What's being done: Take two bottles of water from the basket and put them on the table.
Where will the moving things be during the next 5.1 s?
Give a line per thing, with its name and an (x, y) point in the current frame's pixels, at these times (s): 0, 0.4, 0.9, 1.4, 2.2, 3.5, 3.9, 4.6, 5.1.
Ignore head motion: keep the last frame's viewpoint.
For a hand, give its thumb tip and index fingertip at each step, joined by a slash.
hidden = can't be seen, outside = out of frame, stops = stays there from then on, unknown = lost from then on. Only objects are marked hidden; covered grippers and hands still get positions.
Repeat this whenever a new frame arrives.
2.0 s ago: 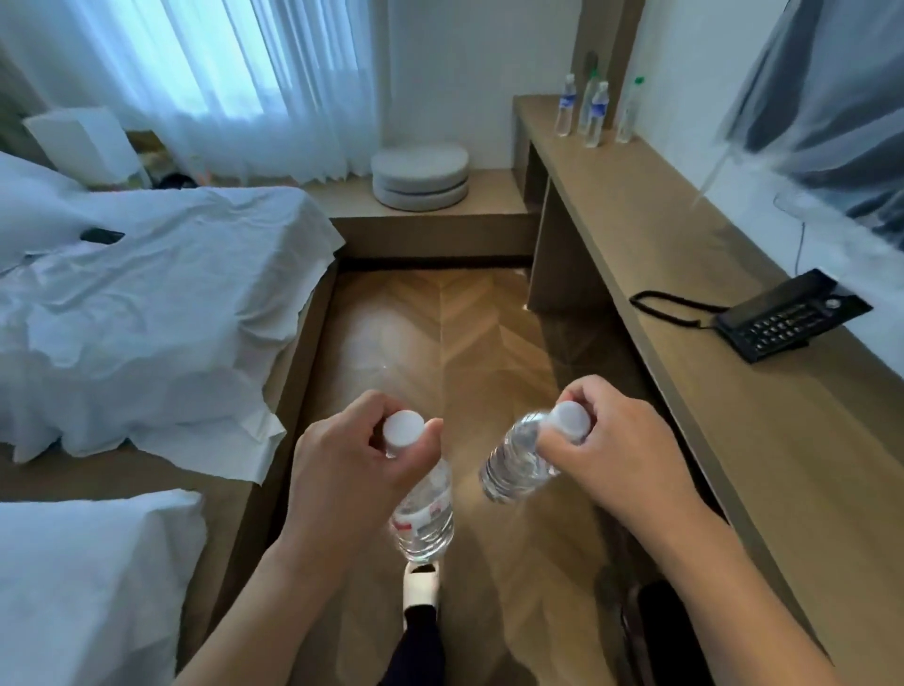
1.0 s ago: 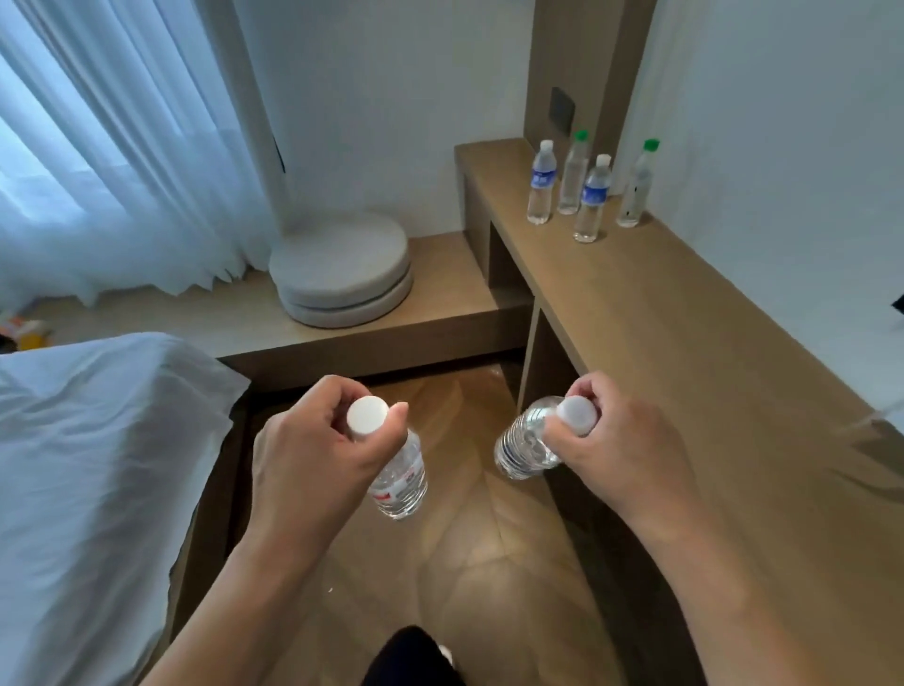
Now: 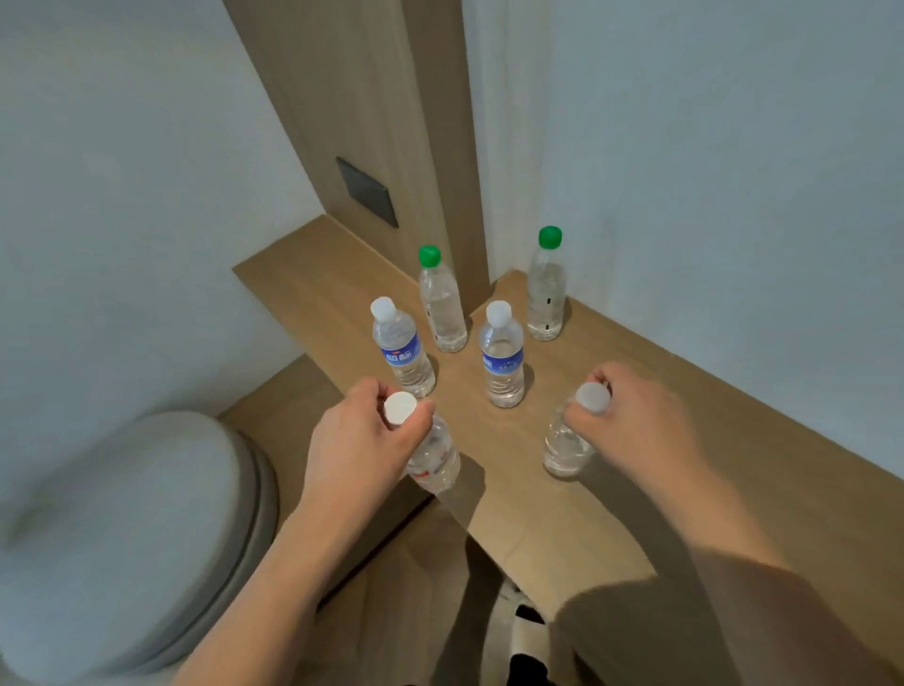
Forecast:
red-label water bottle with white cap: (428, 448) (454, 370) (449, 380) (443, 404) hidden hidden hidden hidden hidden
unlabeled clear water bottle with white cap: (572, 434) (563, 388) (567, 387) (563, 388) (563, 388) hidden hidden hidden hidden
left hand: (429, 397)/(400, 404) (465, 353)/(440, 351) (457, 360)/(439, 345) (489, 325)/(502, 299) unknown
right hand: (566, 406)/(588, 399) (546, 350)/(558, 336) (556, 350)/(572, 337) (600, 360)/(621, 318) unknown

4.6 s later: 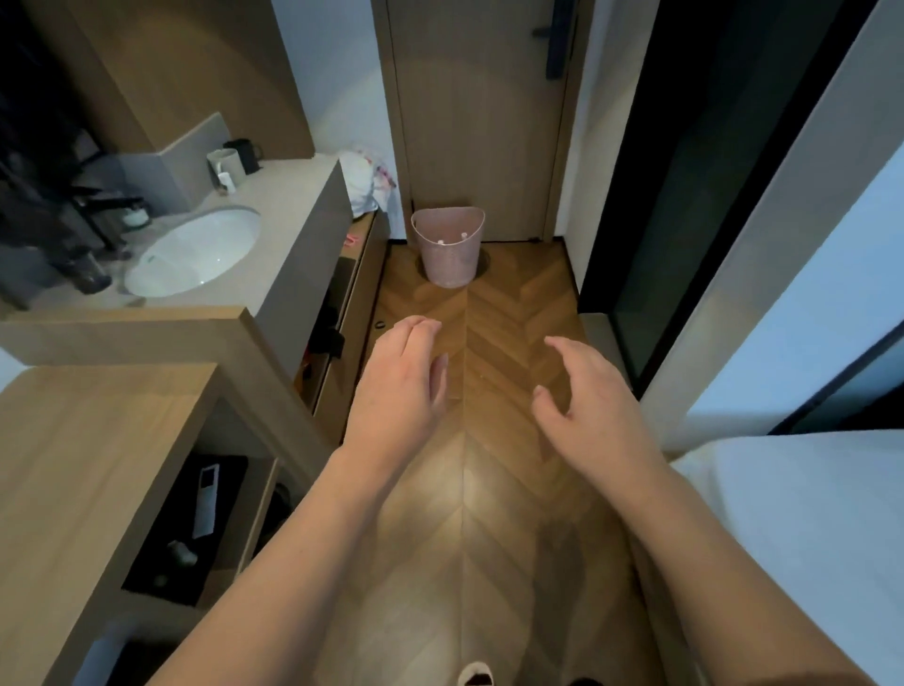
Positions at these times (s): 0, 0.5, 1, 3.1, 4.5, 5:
red-label water bottle with white cap: hidden hidden hidden (446, 245) (451, 76) (470, 129)
water bottle with green-and-white cap: hidden hidden hidden (460, 237) (434, 96) (437, 143)
left hand: (444, 361)/(437, 327) (477, 181)/(471, 167) (463, 122)/(460, 113) (440, 238)/(437, 244) (435, 68)/(441, 68) (456, 121)/(468, 120)
right hand: (533, 385)/(543, 333) (537, 194)/(542, 169) (510, 120)/(512, 106) (459, 236)/(459, 239) (426, 91)/(420, 92) (429, 139)/(422, 139)

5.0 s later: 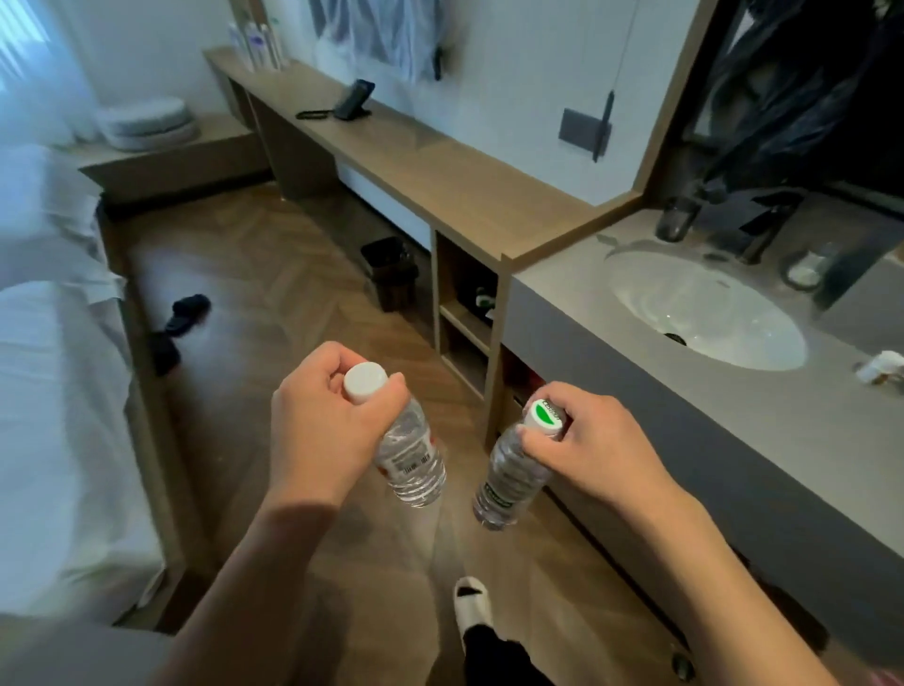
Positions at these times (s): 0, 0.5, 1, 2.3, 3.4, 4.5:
red-label water bottle with white cap: (404, 447) (322, 206) (233, 133) (184, 45) (184, 24) (244, 32)
water bottle with green-and-white cap: (514, 468) (390, 225) (298, 147) (222, 52) (220, 28) (253, 36)
left hand: (402, 374)/(375, 385) (313, 175)/(296, 178) (227, 109)/(215, 108) (186, 34)/(179, 32) (186, 16)/(181, 15) (248, 30)/(245, 30)
right hand: (512, 432)/(523, 421) (379, 212)/(392, 209) (294, 135)/(300, 133) (220, 45)/(225, 44) (218, 23)/(222, 20) (251, 34)/(255, 34)

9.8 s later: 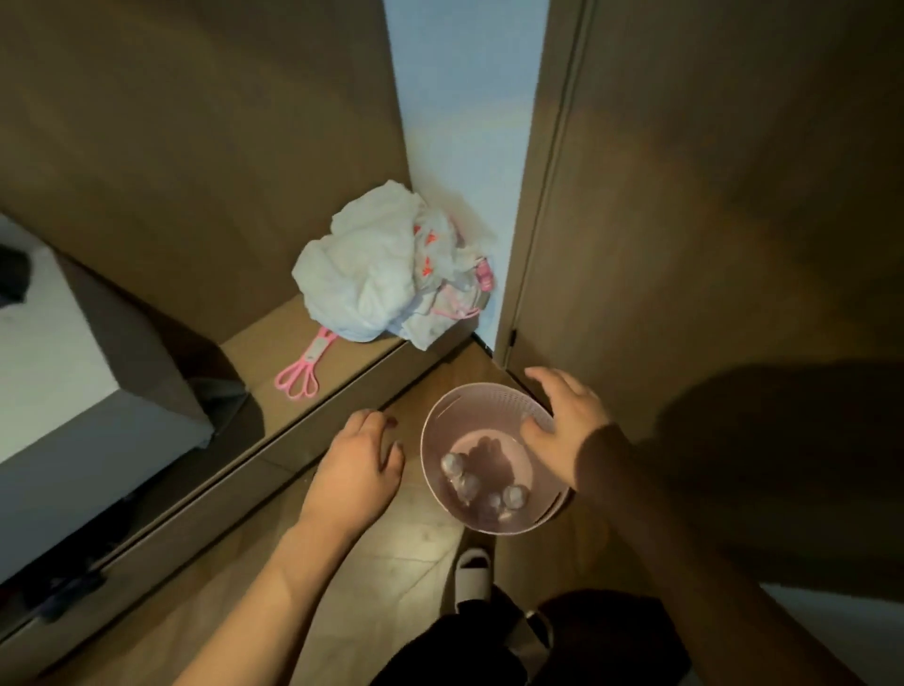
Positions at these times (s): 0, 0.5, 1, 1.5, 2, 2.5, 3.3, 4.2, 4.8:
unlabeled clear water bottle with white cap: (453, 464) (453, 464) (457, 457) (446, 425) (377, 441) outside hidden hidden hidden
unlabeled clear water bottle with white cap: (468, 487) (468, 487) (467, 485) (506, 422) (474, 388) outside hidden hidden hidden
left hand: (398, 445)/(395, 426) (444, 416)/(442, 412) (455, 460)/(450, 447) (450, 421)/(437, 410) (353, 411)/(322, 420) outside unknown
right hand: (525, 417)/(526, 367) (501, 432)/(497, 415) (463, 484)/(463, 470) (501, 423)/(499, 406) (449, 378)/(453, 358) outside unknown

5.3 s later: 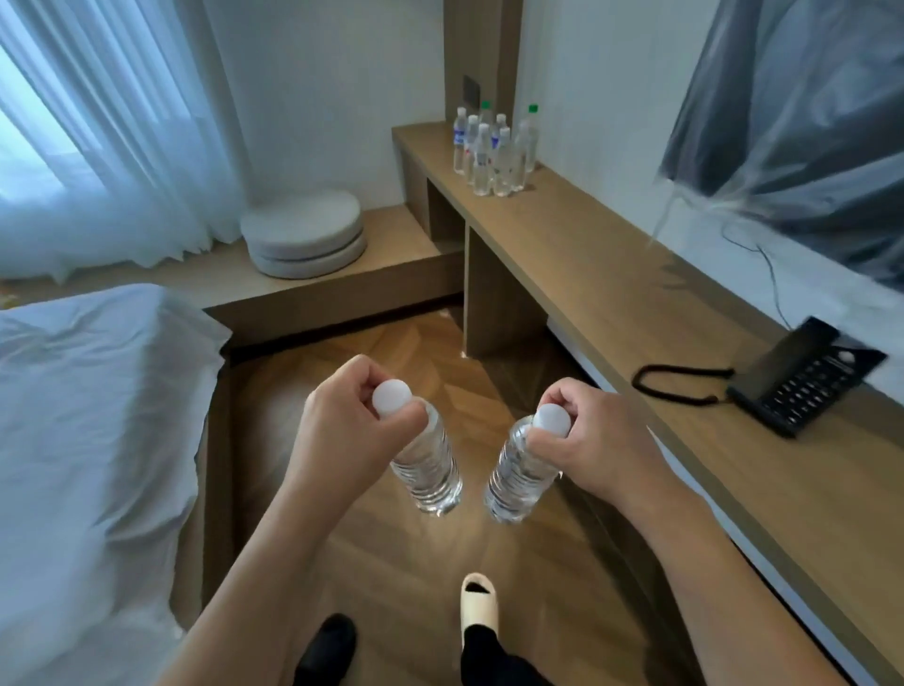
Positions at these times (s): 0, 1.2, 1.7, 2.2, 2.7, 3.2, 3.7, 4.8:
unlabeled clear water bottle with white cap: (422, 455) (390, 129) (435, 96) (450, 99) (464, 99) (462, 103) (461, 102) (456, 87)
unlabeled clear water bottle with white cap: (524, 467) (433, 155) (491, 128) (503, 131) (505, 131) (506, 135) (503, 136) (503, 115)
clear bottle with green cap: (486, 120) (486, 120) (486, 120) (486, 120) (499, 129) (501, 131) (501, 131) hidden
left hand: (423, 401)/(395, 399) (401, 131)/(393, 127) (443, 100)/(436, 100) (462, 101)/(454, 103) (475, 106)/(469, 107) (468, 107)/(464, 106) (469, 106)/(465, 107) (534, 117)/(548, 112)
right hand: (523, 435)/(541, 423) (443, 153)/(453, 157) (503, 131)/(512, 134) (515, 138)/(522, 140) (520, 136)/(530, 138) (524, 137)/(536, 143) (522, 136)/(534, 146) (522, 136)/(544, 134)

